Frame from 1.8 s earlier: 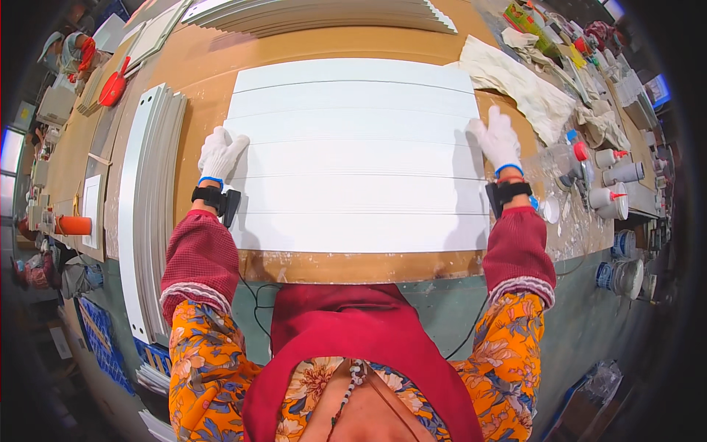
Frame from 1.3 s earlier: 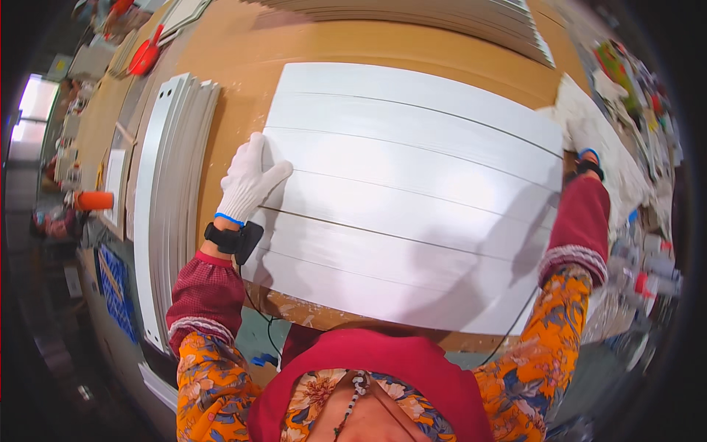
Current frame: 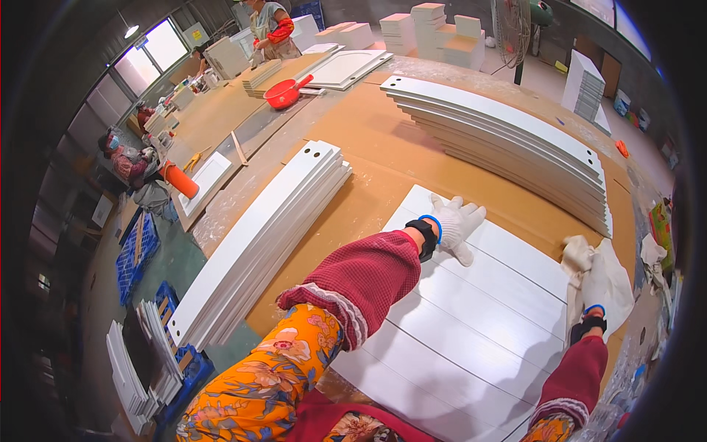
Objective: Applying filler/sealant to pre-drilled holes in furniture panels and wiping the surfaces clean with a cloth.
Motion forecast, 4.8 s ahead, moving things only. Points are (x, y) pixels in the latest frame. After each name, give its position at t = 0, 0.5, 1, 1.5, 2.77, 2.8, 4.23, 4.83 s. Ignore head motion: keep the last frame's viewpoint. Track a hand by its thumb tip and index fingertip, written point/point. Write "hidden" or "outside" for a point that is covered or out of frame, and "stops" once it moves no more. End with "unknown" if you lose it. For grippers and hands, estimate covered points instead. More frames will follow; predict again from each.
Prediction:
cream wiping cloth: (597, 276) (638, 246) (552, 294) (592, 338) (515, 392) (515, 389) (404, 264) (467, 367)
left hand: (462, 263)/(477, 212) (459, 245)/(473, 201) (462, 247)/(480, 204) (460, 241)/(480, 198) (348, 351)/(388, 300) (344, 362)/(385, 311) (363, 385)/(402, 342) (369, 379)/(396, 342)

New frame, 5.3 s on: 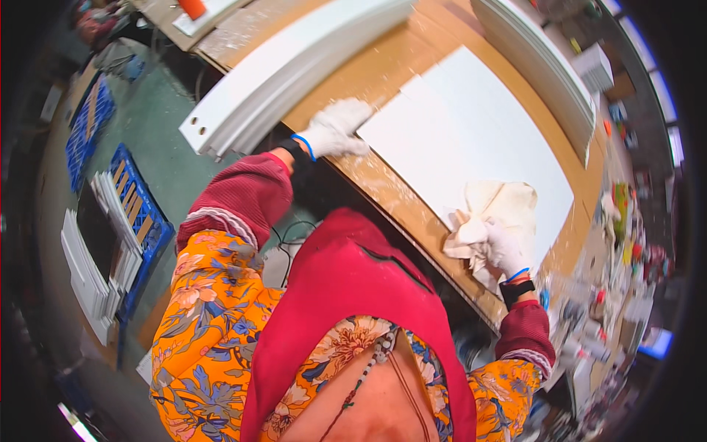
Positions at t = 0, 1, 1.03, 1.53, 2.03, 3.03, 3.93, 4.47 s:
cream wiping cloth: (493, 223) (461, 244) (467, 251) (514, 274) (556, 232) (589, 188) hidden hidden
left hand: (366, 148)/(370, 120) (358, 149)/(370, 123) (357, 149)/(370, 122) (355, 149)/(367, 120) (397, 190)/(414, 155) (456, 257)/(467, 223) (440, 241)/(470, 224) (449, 246)/(469, 230)
right hand: (479, 222)/(471, 219) (467, 221)/(456, 207) (476, 231)/(465, 217) (533, 249)/(525, 231) (642, 230)/(643, 223) (561, 185)/(566, 188) (520, 346)/(519, 342) (531, 303)/(541, 296)

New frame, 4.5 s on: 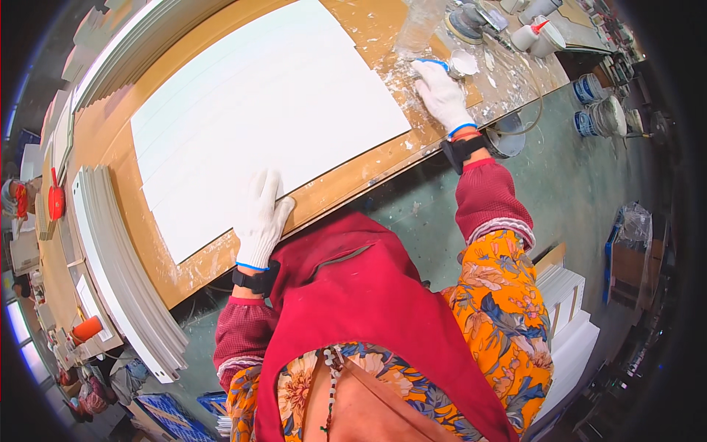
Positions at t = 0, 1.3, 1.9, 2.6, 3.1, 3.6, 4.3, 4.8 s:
small blue-handled scraper: hidden hidden hidden (367, 207) hidden hidden (391, 251) (370, 250)
left hand: (289, 198)/(275, 172) (330, 239)/(318, 244) (333, 297)/(319, 302) (370, 317)/(340, 327) (380, 361)/(349, 368) (383, 365)/(351, 374) (372, 311)/(337, 313) (374, 299)/(334, 295)
right hand: (420, 82)/(417, 65) (422, 236)/(421, 240) (428, 215)/(425, 212) (431, 207)/(426, 204) (372, 202)/(366, 202) (363, 207)/(359, 204) (384, 231)/(385, 245) (361, 207)/(355, 229)

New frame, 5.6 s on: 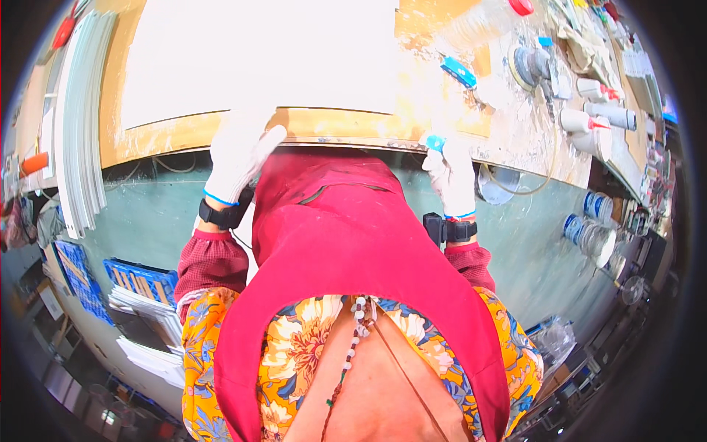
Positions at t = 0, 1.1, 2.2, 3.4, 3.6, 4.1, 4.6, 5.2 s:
small blue-handled scraper: (434, 143) (424, 131) (407, 145) (405, 142) (408, 145) (415, 135) (401, 92) (403, 94)
long white furniture panel: (254, 94) (259, 90) (269, 103) (268, 103) (268, 102) (265, 103) stops
left hand: (281, 133)/(269, 109) (253, 123)/(249, 78) (257, 127)/(250, 84) (260, 129)/(250, 83) (259, 129)/(251, 82) (259, 131)/(255, 90) stops
right hand: (448, 145)/(435, 137) (440, 142)/(442, 129) (420, 155)/(432, 147) (418, 152)/(429, 144) (424, 156)/(435, 147) (434, 145)/(446, 137) (424, 97)/(430, 88) (424, 98)/(427, 91)

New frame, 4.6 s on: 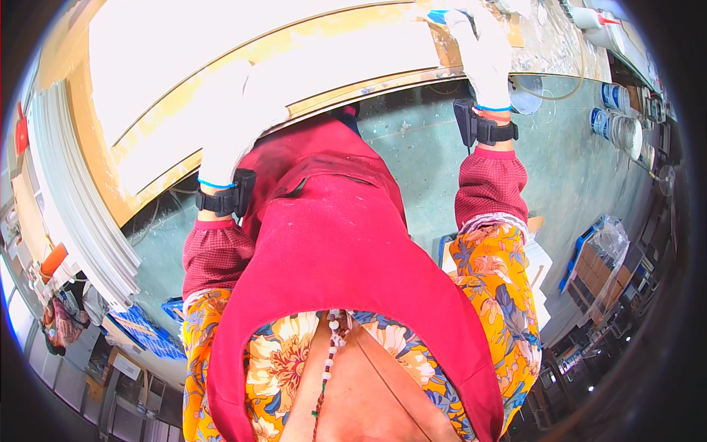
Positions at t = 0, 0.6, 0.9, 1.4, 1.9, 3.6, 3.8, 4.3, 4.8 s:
small blue-handled scraper: (437, 17) (439, 18) (445, 19) (326, 28) (124, 144) (127, 153) (131, 146) stops
long white furniture panel: (274, 80) (275, 81) (273, 79) (241, 87) (218, 92) (239, 83) (214, 104) stops
left hand: (281, 114)/(255, 67) (284, 115)/(256, 67) (283, 107)/(263, 66) (304, 79)/(291, 56) (272, 91)/(237, 79) (276, 82)/(262, 70) (251, 99)/(240, 88) stops
right hand: (459, 18)/(459, 8) (458, 20)/(456, 11) (461, 17)/(462, 5) (339, 23)/(345, 12) (116, 141)/(116, 124) (115, 147)/(116, 138) (119, 140)/(120, 132) (120, 138)/(122, 130) (118, 134)/(124, 128)

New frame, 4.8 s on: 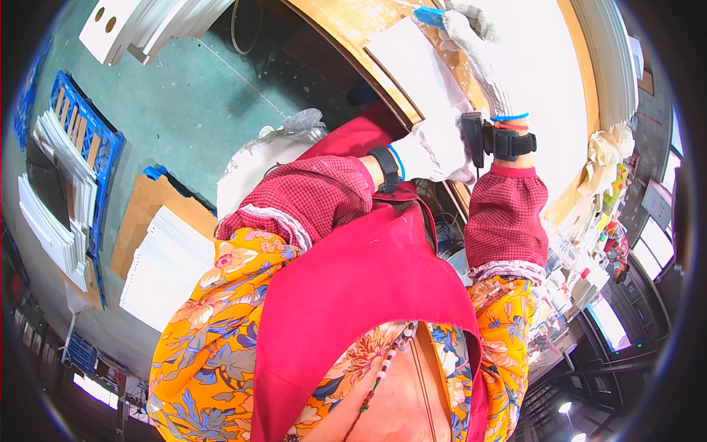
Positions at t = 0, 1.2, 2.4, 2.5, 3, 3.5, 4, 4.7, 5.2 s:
small blue-handled scraper: (429, 17) (376, 38) (485, 46) (506, 72) (503, 246) (479, 262) (470, 267) (480, 273) (484, 265)
long white furniture panel: (450, 116) (453, 115) (456, 119) (454, 113) (462, 143) (453, 152) (480, 155) (445, 152) (446, 163)
left hand: (471, 167)/(471, 151) (470, 160)/(479, 144) (471, 163)/(484, 142) (466, 159)/(484, 137) (459, 212)/(496, 194) (465, 199)/(473, 187) (478, 182)/(478, 167) (447, 194)/(451, 189) (462, 202)/(471, 195)
right hand: (455, 17)/(447, 15) (384, 18)/(389, 14) (502, 55)/(503, 37) (529, 81)/(528, 63) (508, 256)/(508, 243) (480, 264)/(485, 257) (470, 276)/(475, 266) (484, 277)/(484, 265) (490, 270)/(490, 262)

